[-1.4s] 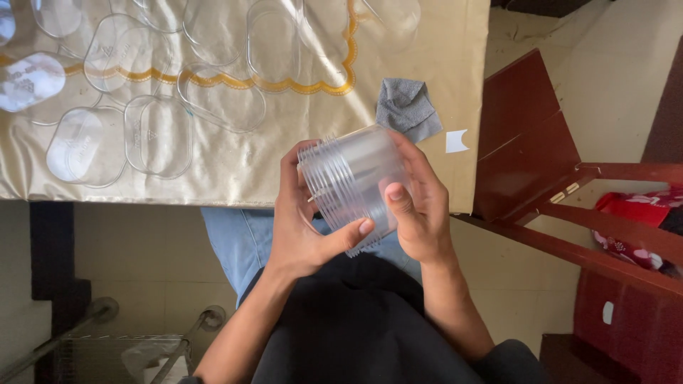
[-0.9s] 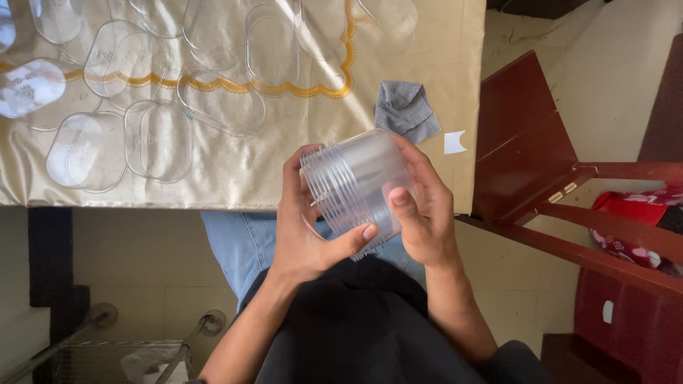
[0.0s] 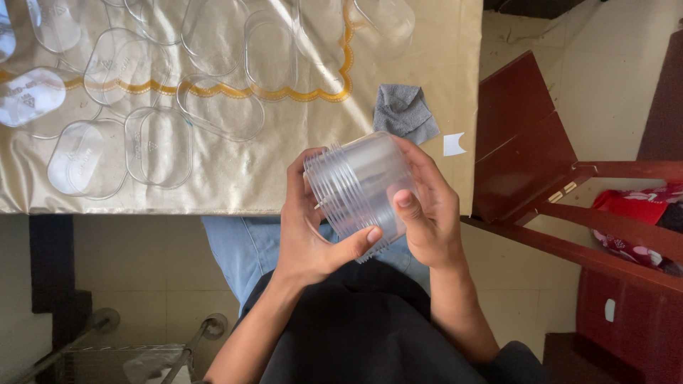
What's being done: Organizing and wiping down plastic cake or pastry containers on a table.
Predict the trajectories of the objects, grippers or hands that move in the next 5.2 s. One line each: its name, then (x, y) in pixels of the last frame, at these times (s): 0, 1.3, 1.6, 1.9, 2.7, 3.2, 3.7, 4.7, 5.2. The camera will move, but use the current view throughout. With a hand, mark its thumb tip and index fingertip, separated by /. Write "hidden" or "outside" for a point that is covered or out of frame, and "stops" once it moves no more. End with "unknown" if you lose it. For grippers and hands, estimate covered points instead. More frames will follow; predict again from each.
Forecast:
stack of clear plastic containers: (359, 194) (316, 197) (256, 208) (247, 207) hidden hidden (252, 233) (295, 218) (290, 218)
grey cloth: (404, 113) (404, 113) (404, 113) (404, 113) (404, 113) (404, 113) (404, 113) (415, 116) outside
clear oval plastic container: hidden (484, 151) (571, 174) (604, 175) (598, 113) (479, 21) (464, 33) stops
left hand: (376, 234)/(323, 148) (331, 232)/(289, 151) (246, 246)/(232, 166) (232, 238)/(235, 178) unknown
right hand: (398, 194)/(394, 141) (509, 163)/(511, 111) (652, 182)/(565, 118) (676, 183)/(579, 121) (648, 125)/(633, 75) (471, 27)/outside (452, 48)/(500, 11) (390, 146)/(404, 133) outside

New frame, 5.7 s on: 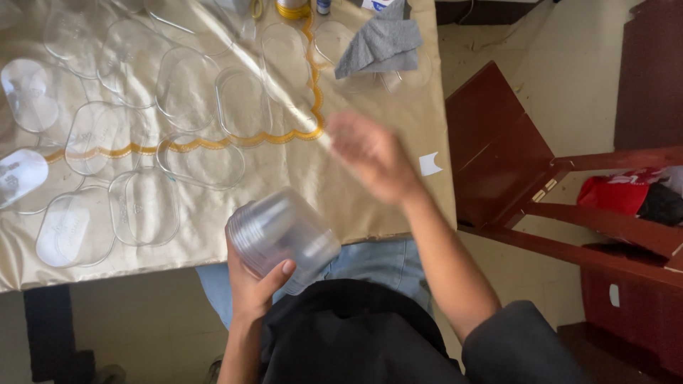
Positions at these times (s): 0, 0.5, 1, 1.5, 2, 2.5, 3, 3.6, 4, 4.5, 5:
stack of clear plastic containers: (283, 239) (311, 218) (323, 219) (328, 224) (283, 247) (245, 277) (238, 277) (276, 252) (294, 237) (239, 263) (280, 250)
clear oval plastic container: hidden hidden hidden hidden (427, 163) (484, 153) (435, 129) (408, 126) (414, 122) stops
clear oval plastic container: hidden hidden hidden hidden hidden hidden hidden hidden hidden (366, 151) (373, 135)
left hand: (291, 262)/(256, 210) (330, 250)/(280, 189) (346, 250)/(290, 189) (352, 254)/(292, 194) (299, 274)/(250, 211) (240, 303)/(223, 244) (222, 313)/(233, 255) (276, 277)/(259, 234) (311, 261)/(265, 200) (246, 282)/(219, 238) (265, 265)/(266, 227)
right hand: (337, 147)/(333, 122) (322, 214)/(322, 167) (342, 212)/(334, 165) (346, 221)/(338, 169) (445, 162)/(422, 126) (537, 142)/(453, 125) (427, 115)/(445, 92) (379, 125)/(422, 91) (310, 246)/(306, 175) (360, 166)/(370, 105) (351, 146)/(376, 110)

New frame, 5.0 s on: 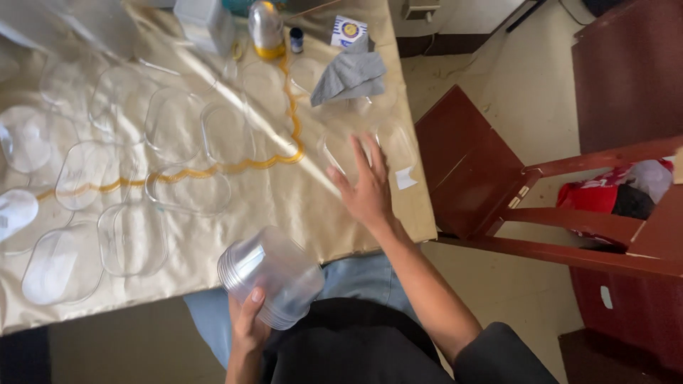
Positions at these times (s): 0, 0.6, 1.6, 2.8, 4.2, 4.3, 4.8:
stack of clear plastic containers: (271, 276) (295, 247) (327, 244) (323, 250) (231, 259) stops
clear oval plastic container: hidden hidden hidden hidden (413, 203) (416, 201) (427, 202)
left hand: (257, 292)/(257, 256) (293, 270)/(273, 226) (338, 273)/(304, 213) (341, 287)/(290, 221) (248, 279)/(191, 248) (245, 280)/(187, 253) (251, 277)/(192, 255)
right hand: (330, 171)/(350, 137) (309, 253)/(307, 206) (342, 244)/(341, 199) (351, 249)/(333, 201) (462, 189)/(404, 171) (466, 186)/(405, 169) (470, 190)/(406, 170)

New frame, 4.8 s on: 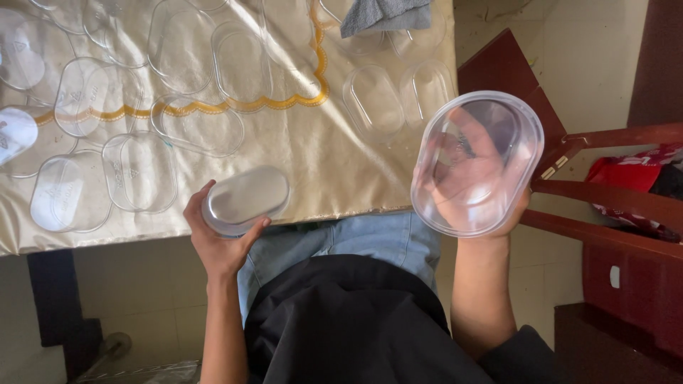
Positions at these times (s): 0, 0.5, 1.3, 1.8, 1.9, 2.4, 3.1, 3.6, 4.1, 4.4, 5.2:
stack of clear plastic containers: (246, 199) (254, 186) stops
clear oval plastic container: (477, 163) (421, 158) (356, 183) (451, 133) (449, 140) (431, 134) (331, 129) (333, 123) (338, 109) stops
clear oval plastic container: hidden hidden hidden hidden hidden hidden hidden hidden (304, 147) (285, 133) (285, 130)
clear oval plastic container: hidden hidden hidden (290, 216) (275, 219) (273, 216) (266, 210) (261, 201) (224, 211) (207, 228) (299, 216)
left hand: (267, 219)/(206, 189) (306, 219)/(294, 197) (363, 235)/(366, 223) (285, 240)/(283, 239) (281, 240)/(275, 239) (280, 241)/(273, 240) (274, 236)/(261, 242) (287, 226)/(255, 234) (232, 227)/(234, 217) (214, 247)/(219, 243) (308, 241)/(312, 233)
right hand: (534, 156)/(458, 122) (442, 176)/(441, 111) (376, 197)/(370, 137) (501, 125)/(446, 95) (497, 130)/(428, 102) (469, 144)/(429, 89) (319, 151)/(343, 98) (304, 156)/(330, 98) (317, 181)/(329, 121) (287, 160)/(309, 104) (314, 288)/(304, 166)

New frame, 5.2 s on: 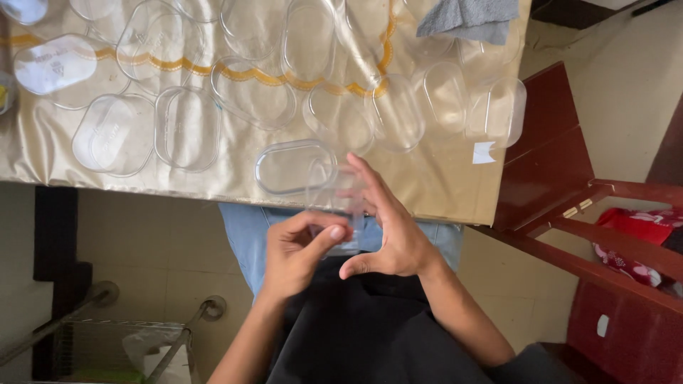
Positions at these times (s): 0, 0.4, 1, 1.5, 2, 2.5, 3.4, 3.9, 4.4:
stack of clear plastic containers: (296, 166) (294, 164) (263, 175) (324, 174) (355, 184) (349, 190) (388, 189) (393, 187) (369, 188)
clear oval plastic container: (335, 205) (407, 191) (438, 170) stops
clear oval plastic container: (114, 134) (114, 134) (114, 134) (114, 134) (114, 134) (114, 134) (98, 126) (76, 106) (82, 102)
clear oval plastic container: (187, 128) (187, 128) (187, 128) (187, 128) (187, 128) (187, 128) (173, 109) (175, 76) (171, 74)
left hand: (336, 232)/(341, 224) (302, 198)/(281, 150) (279, 202)/(237, 164) (300, 212)/(291, 171) (338, 215)/(318, 185) (336, 230)/(314, 189) (208, 137)/(93, 112) (192, 110)/(78, 78) (357, 220)/(336, 163)
right hand: (341, 279)/(353, 157) (400, 234)/(421, 159) (425, 200)/(452, 147) (371, 248)/(377, 141) (357, 243)/(358, 157) (354, 247)/(349, 166) (393, 232)/(394, 161) (397, 227)/(399, 160) (372, 239)/(374, 161)

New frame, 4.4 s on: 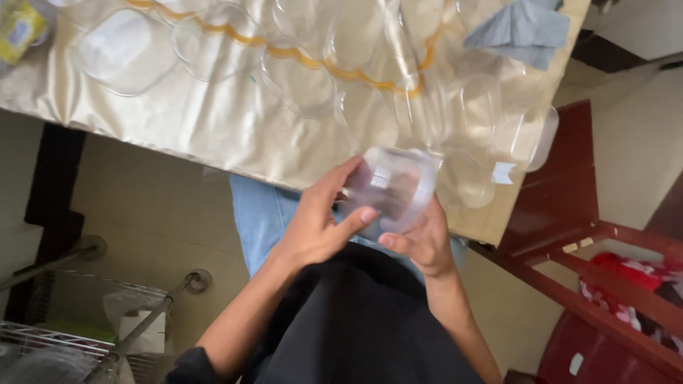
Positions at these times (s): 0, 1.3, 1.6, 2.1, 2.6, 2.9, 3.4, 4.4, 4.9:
stack of clear plastic containers: (390, 190) (437, 196) (494, 192) (421, 195) (396, 212) (404, 213) (405, 215) (408, 222) (379, 215)
clear oval plastic container: hidden (267, 143) (177, 125) (182, 107) stops
left hand: (375, 219)/(362, 160) (267, 170)/(249, 120) (196, 145)/(156, 91) (282, 166)/(264, 118) (378, 246)/(371, 174) (385, 251)/(376, 175) (390, 248)/(378, 177) (393, 256)/(379, 183) (362, 231)/(367, 162)
right hand: (387, 240)/(399, 164) (430, 242)/(440, 168) (479, 233)/(494, 161) (415, 243)/(433, 170) (394, 265)/(402, 179) (398, 269)/(409, 184) (402, 270)/(411, 185) (408, 277)/(410, 187) (363, 271)/(398, 179)

